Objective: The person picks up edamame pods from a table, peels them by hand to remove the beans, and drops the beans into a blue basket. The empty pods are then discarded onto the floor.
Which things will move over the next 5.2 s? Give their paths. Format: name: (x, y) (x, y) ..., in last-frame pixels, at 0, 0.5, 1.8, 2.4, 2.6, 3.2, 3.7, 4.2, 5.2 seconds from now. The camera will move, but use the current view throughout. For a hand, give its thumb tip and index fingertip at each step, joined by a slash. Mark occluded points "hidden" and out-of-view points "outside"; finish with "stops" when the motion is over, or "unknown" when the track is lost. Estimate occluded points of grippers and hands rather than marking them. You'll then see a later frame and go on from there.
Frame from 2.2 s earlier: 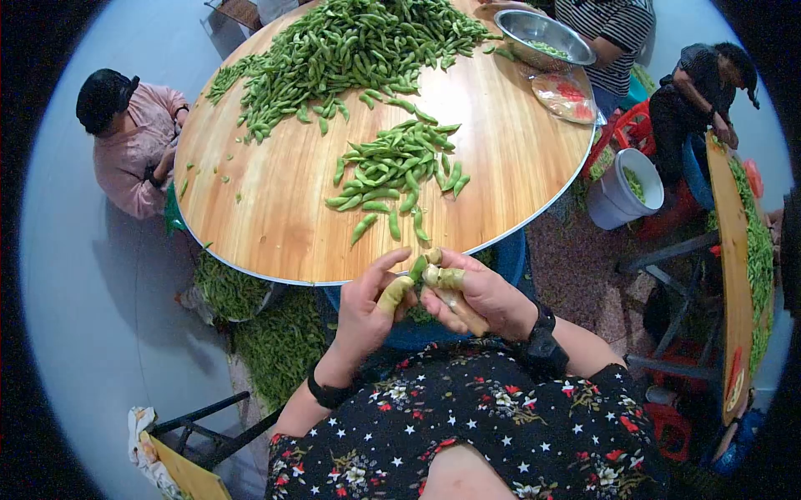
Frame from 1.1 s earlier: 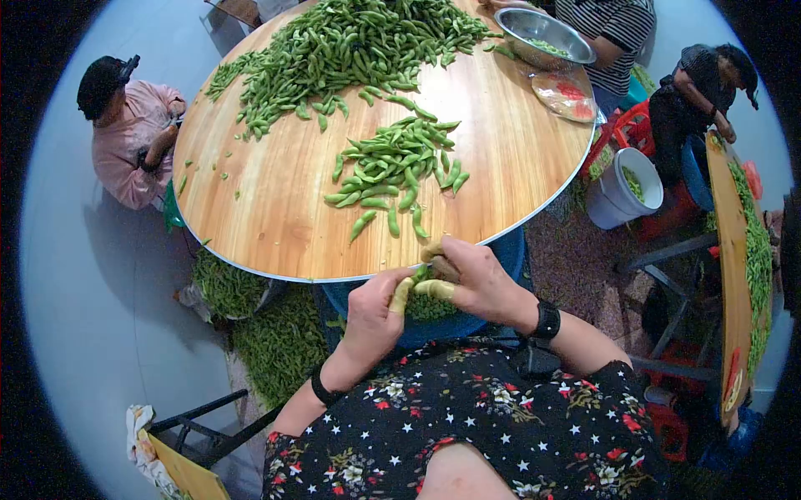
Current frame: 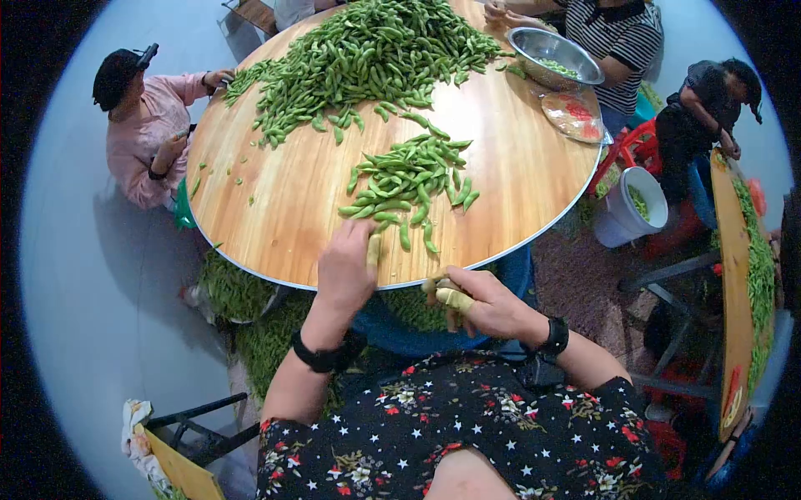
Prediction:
small knife with wooden handle: (447, 290) (450, 296) (461, 313) (450, 283) (439, 284) (436, 276) (434, 269) (429, 287) (449, 317)
green edamame pod: (379, 227) (424, 257) (426, 275) (433, 291) hidden hidden hidden hidden hidden
green edamame pod: hidden hidden hidden hidden hidden hidden hidden (410, 257) (426, 289)
left hand: (369, 238)/(375, 223) (411, 278)/(420, 245) (413, 293)/(412, 263) (418, 303)/(425, 282) (425, 314)/(430, 287) (330, 277)/(322, 264) (363, 205)/(366, 197) (399, 273)/(407, 245) (422, 306)/(422, 285)
right hand: (440, 295)/(437, 290) (435, 277)/(421, 268) (433, 280)/(419, 281) (429, 303)/(443, 279) (436, 301)/(440, 286) (439, 319)/(440, 309) (428, 277)/(413, 269) (419, 275)/(408, 266) (431, 298)/(424, 300)

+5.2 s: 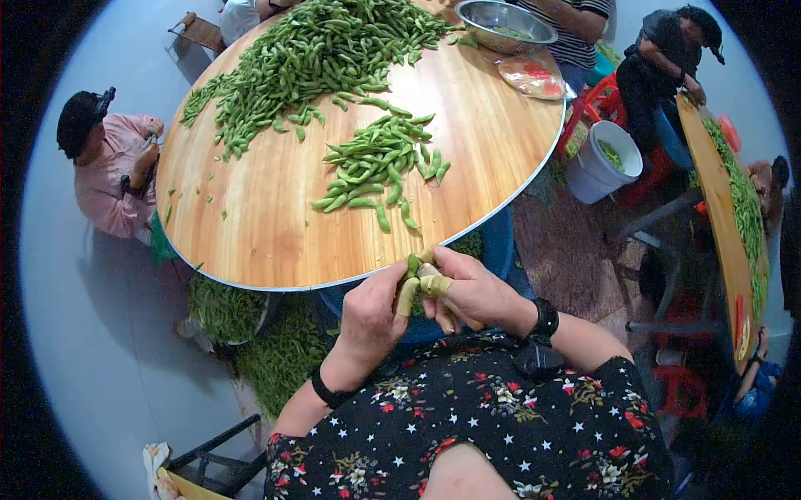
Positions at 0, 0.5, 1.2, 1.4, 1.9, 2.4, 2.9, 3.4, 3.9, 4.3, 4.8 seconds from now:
small knife with wooden handle: (442, 290) (435, 276) (437, 275) (448, 262) (444, 265) (445, 278) (450, 269) (434, 265) (420, 254) (425, 262) (434, 279)
green edamame pod: (413, 265) (414, 273) (416, 280) (426, 282) (425, 281) (424, 281) (429, 288) hidden hidden hidden hidden
green edamame pod: (323, 203) (323, 203) (323, 203) (323, 203) (323, 203) (323, 203) (323, 203) (323, 204) (399, 254) (403, 257) (403, 270)
left hand: (412, 284)/(408, 262) (401, 284)/(405, 274) (416, 285)/(416, 270) (421, 293)/(428, 270) (423, 290)/(425, 265) (420, 294)/(421, 281) (426, 300)/(422, 275) (314, 223)/(310, 204) (390, 253)/(394, 240) (394, 263)/(394, 257) (393, 284)/(395, 269)
right hand: (419, 273)/(413, 277) (423, 281)/(424, 284) (430, 284)/(435, 276) (435, 276)/(458, 272) (433, 277)/(442, 268) (433, 288)/(429, 273) (441, 288)/(441, 284) (426, 277)/(429, 275) (418, 258)/(401, 249) (422, 272)/(420, 260) (432, 278)/(425, 266)

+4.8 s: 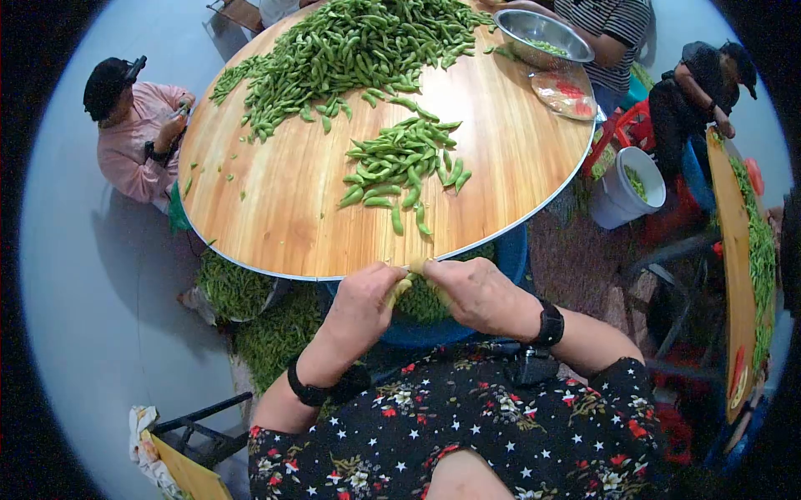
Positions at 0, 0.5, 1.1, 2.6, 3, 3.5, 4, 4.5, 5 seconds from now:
small knife with wooden handle: (438, 288) (444, 306) (445, 272) (427, 253) (417, 228) (428, 246) (454, 295) (455, 261) (458, 263)
green edamame pod: (411, 274) (426, 318) (420, 290) hidden hidden hidden hidden hidden hidden
green edamame pod: hidden hidden hidden (360, 199) (385, 206) (405, 220) (418, 257) (434, 268) (427, 275)
left hand: (398, 287)/(402, 273) (405, 324)/(415, 314) (417, 296)/(413, 291) (350, 215)/(348, 198) (372, 221)/(377, 199) (395, 240)/(401, 202) (406, 277)/(404, 244) (418, 281)/(422, 268) (415, 290)/(417, 280)
right hand: (437, 287)/(431, 273) (434, 314)/(432, 325) (429, 283)/(424, 285) (420, 259)/(410, 256) (411, 226)/(393, 219) (419, 240)/(401, 229) (428, 258)/(415, 263) (435, 272)/(449, 261) (442, 268)/(445, 255)

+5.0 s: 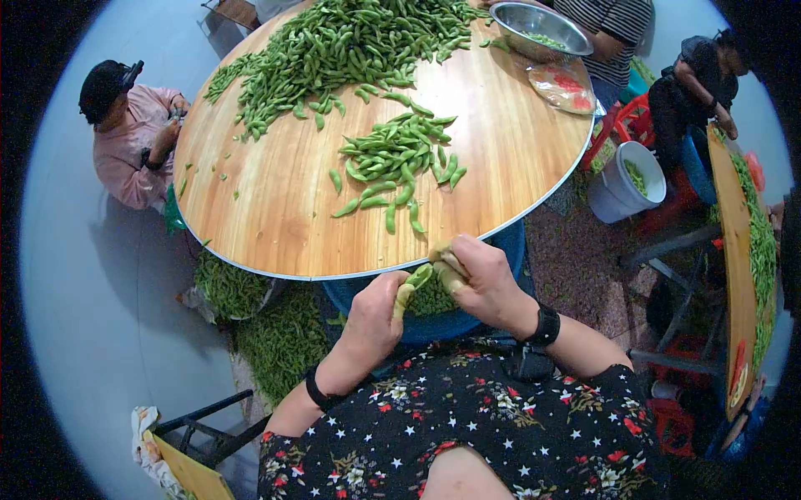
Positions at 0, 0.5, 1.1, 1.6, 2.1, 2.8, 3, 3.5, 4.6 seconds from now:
small knife with wooden handle: (452, 262) (442, 284) (434, 258) (442, 280) (450, 304) (447, 275) (453, 276) (418, 271) (441, 252)
green edamame pod: (421, 275) (371, 331) hidden hidden hidden hidden hidden hidden hidden
green edamame pod: (347, 209) (347, 209) (393, 247) (408, 274) (423, 304) (430, 279) (439, 267) hidden hidden
left hand: (408, 290)/(411, 279) (367, 335)/(361, 326) (382, 256)/(382, 242) (388, 288)/(394, 277) (410, 313)/(414, 303) (417, 297)/(419, 277) (418, 295)/(426, 271) (395, 266)/(384, 260) (357, 214)/(354, 195)
right hand: (436, 267)/(439, 254) (428, 299)/(426, 291) (431, 266)/(412, 246) (431, 289)/(426, 274) (432, 296)/(432, 309) (432, 287)/(438, 280) (443, 284)/(447, 274) (416, 283)/(415, 266) (437, 265)/(434, 260)

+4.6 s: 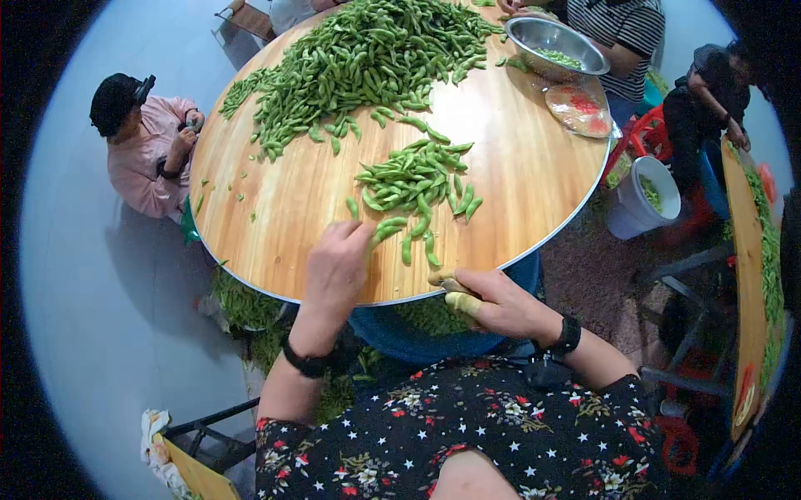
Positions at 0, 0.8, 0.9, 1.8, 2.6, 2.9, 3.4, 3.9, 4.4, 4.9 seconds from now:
small knife with wooden handle: (454, 287) (435, 281) (433, 279) (442, 304) (464, 269) (450, 284) (450, 285) (449, 286) (435, 273) (443, 308)
green edamame pod: (386, 232) (406, 250) (411, 259) (419, 285) (428, 282) (441, 296) hidden hidden hidden hidden
green edamame pod: (392, 222) (392, 222) (392, 222) (392, 222) (392, 222) (392, 222) (392, 222) (386, 222) (408, 246) (406, 277)
left hand: (373, 247)/(371, 228) (398, 252)/(400, 239) (405, 262)/(406, 250) (401, 297)/(413, 272) (418, 297)/(415, 280) (437, 312)/(437, 291) (350, 352)/(343, 340) (374, 242)/(377, 226) (401, 269)/(408, 235) (395, 291)/(413, 266)
right hand: (450, 301)/(448, 294) (432, 286)/(419, 274) (428, 284)/(416, 268) (431, 290)/(417, 287) (449, 293)/(443, 267) (445, 298)/(447, 281) (461, 322)/(459, 312) (441, 290)/(433, 299) (425, 266)/(413, 261) (421, 282)/(404, 282)

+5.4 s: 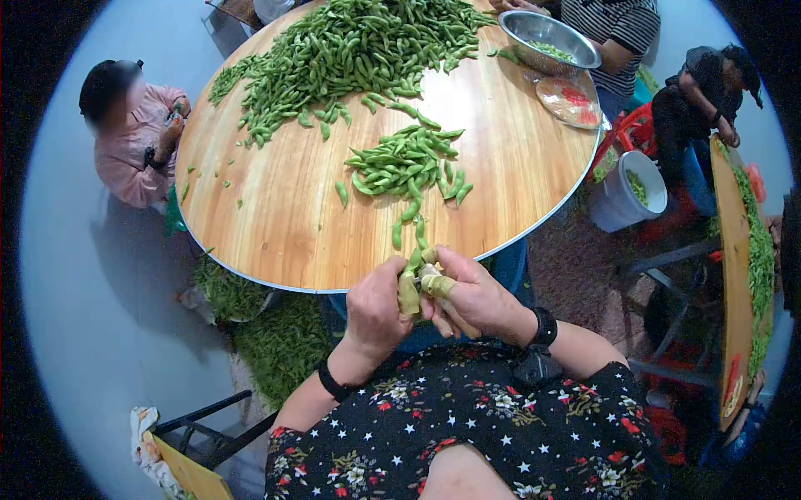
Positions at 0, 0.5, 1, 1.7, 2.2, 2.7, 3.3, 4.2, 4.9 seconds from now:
small knife with wooden handle: (446, 300) (444, 275) (436, 299) (444, 270) (442, 257) (442, 268) (470, 299) (446, 274) (462, 280)
green edamame pod: (413, 262) (423, 283) (424, 308) hidden hidden hidden hidden hidden hidden
green edamame pod: (397, 235) (397, 235) (397, 235) (397, 235) (416, 238) (422, 251) (436, 269) (436, 289) (400, 323)
left hand: (418, 286)/(409, 264) (412, 298)/(421, 276) (416, 305)/(423, 294) (370, 262)/(390, 242) (401, 259)/(411, 236) (409, 273)/(423, 229) (430, 289)/(429, 257) (432, 304)/(438, 280) (393, 324)/(410, 313)
right hand: (422, 274)/(411, 274) (430, 290)/(440, 268) (434, 309)/(438, 298) (439, 285)/(443, 278) (435, 259)/(423, 253) (434, 264)/(423, 261) (448, 267)/(436, 274) (439, 290)/(452, 273) (454, 287)/(447, 278)

